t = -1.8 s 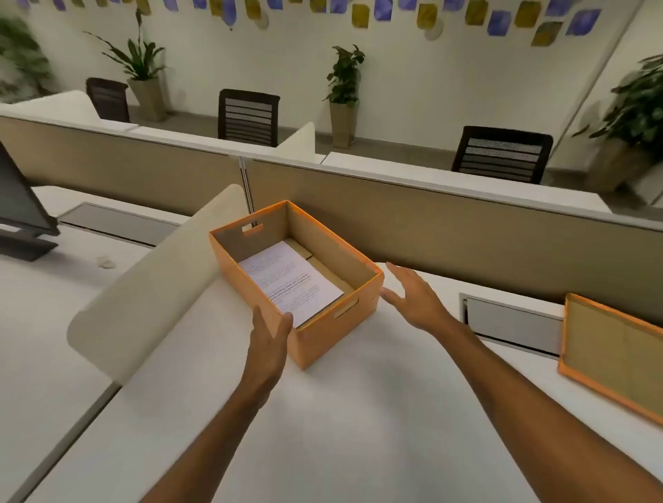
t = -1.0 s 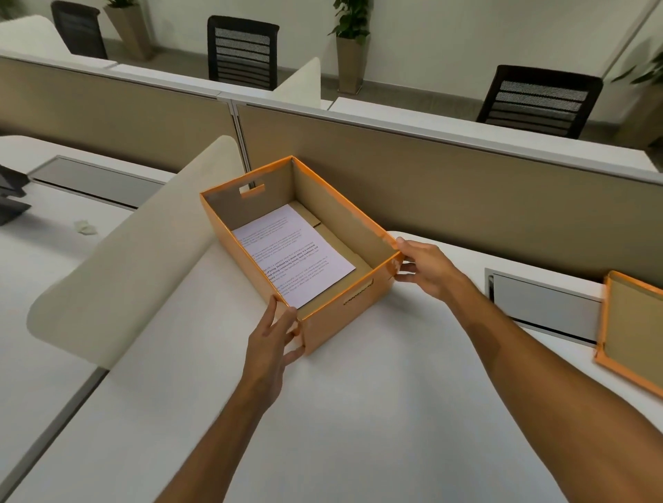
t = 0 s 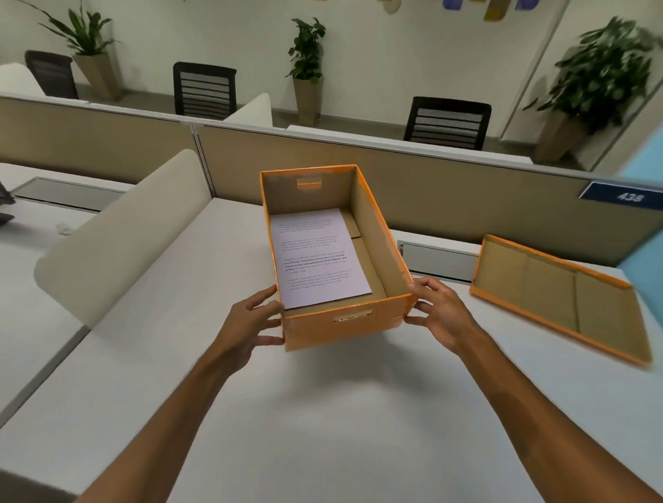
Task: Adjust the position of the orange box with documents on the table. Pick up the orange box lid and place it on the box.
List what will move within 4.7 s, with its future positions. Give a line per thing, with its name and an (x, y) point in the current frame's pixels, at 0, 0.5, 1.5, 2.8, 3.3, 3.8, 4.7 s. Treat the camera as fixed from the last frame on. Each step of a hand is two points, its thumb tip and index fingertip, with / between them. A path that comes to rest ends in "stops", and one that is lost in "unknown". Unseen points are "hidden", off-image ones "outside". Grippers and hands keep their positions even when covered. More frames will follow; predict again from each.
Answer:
orange cardboard box with documents: (331, 257) (400, 328) (412, 394) (373, 363) stops
orange box lid: (559, 298) (559, 298) (559, 298) (559, 298) (559, 298) (559, 298) (524, 293)
left hand: (286, 300)/(282, 286) (350, 394)/(348, 369) (344, 461)/(349, 436) (564, 475)/(535, 402) (643, 406)/(614, 357) (619, 356)/(578, 330) (561, 313)/(553, 312)
right hand: (409, 284)/(406, 287) (510, 416)/(505, 385) outside/(516, 497) outside/(635, 490) outside outside (632, 343)/(644, 344)

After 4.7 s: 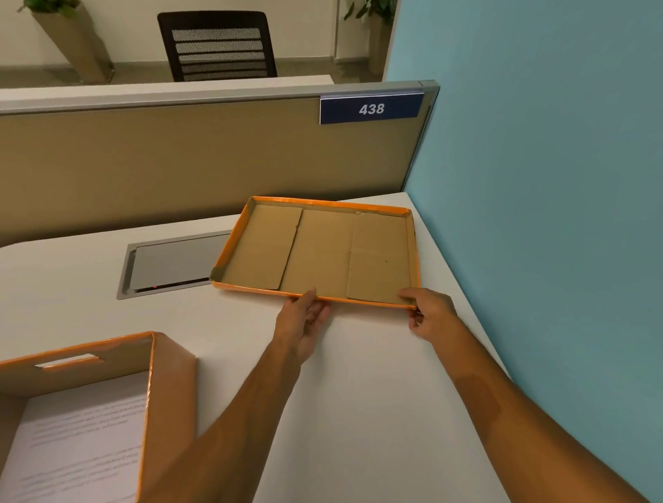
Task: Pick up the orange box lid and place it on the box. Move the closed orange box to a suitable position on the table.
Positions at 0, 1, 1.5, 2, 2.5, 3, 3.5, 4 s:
orange box lid: (321, 252) (303, 219) (372, 271) (320, 315) (47, 470) outside outside outside
left hand: (316, 292)/(316, 289) (343, 274)/(313, 260) (303, 378)/(273, 351) (144, 455)/(160, 428) outside outside outside outside
right hand: (396, 297)/(406, 295) (384, 340)/(400, 322) (506, 386)/(513, 362) (483, 414)/(470, 366) outside outside outside outside

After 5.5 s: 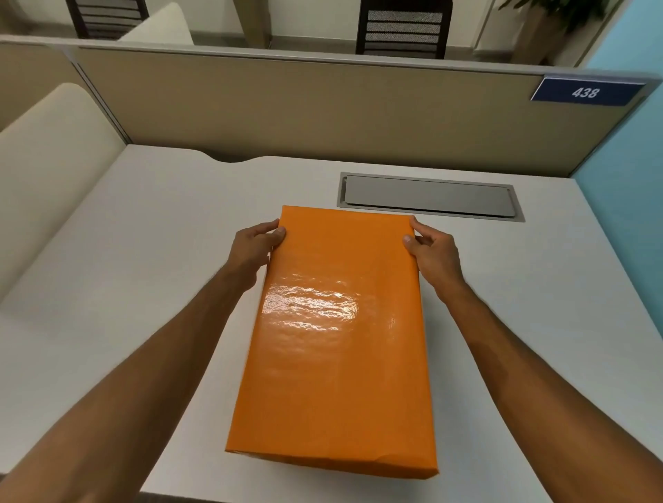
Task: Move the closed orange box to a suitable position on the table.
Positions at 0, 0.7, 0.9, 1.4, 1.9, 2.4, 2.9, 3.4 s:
orange cardboard box with documents: (340, 358) (340, 358) (340, 358) (343, 349) (303, 312) (242, 287) (173, 247) (141, 217)
orange box lid: (340, 327) (340, 327) (339, 333) (337, 339) (291, 297) (213, 266) (122, 210) (89, 173)
left hand: (282, 226)/(278, 221) (265, 305)/(263, 286) (255, 342)/(254, 317) (258, 378)/(254, 340) (211, 341)/(211, 310) (131, 315)/(130, 288) (42, 240)/(51, 223) (24, 192)/(34, 183)
right hand: (406, 236)/(416, 219) (419, 310)/(424, 291) (425, 349)/(429, 328) (414, 393)/(423, 356) (374, 340)/(383, 308) (295, 292)/(308, 265) (187, 237)/(215, 223) (128, 197)/(161, 189)

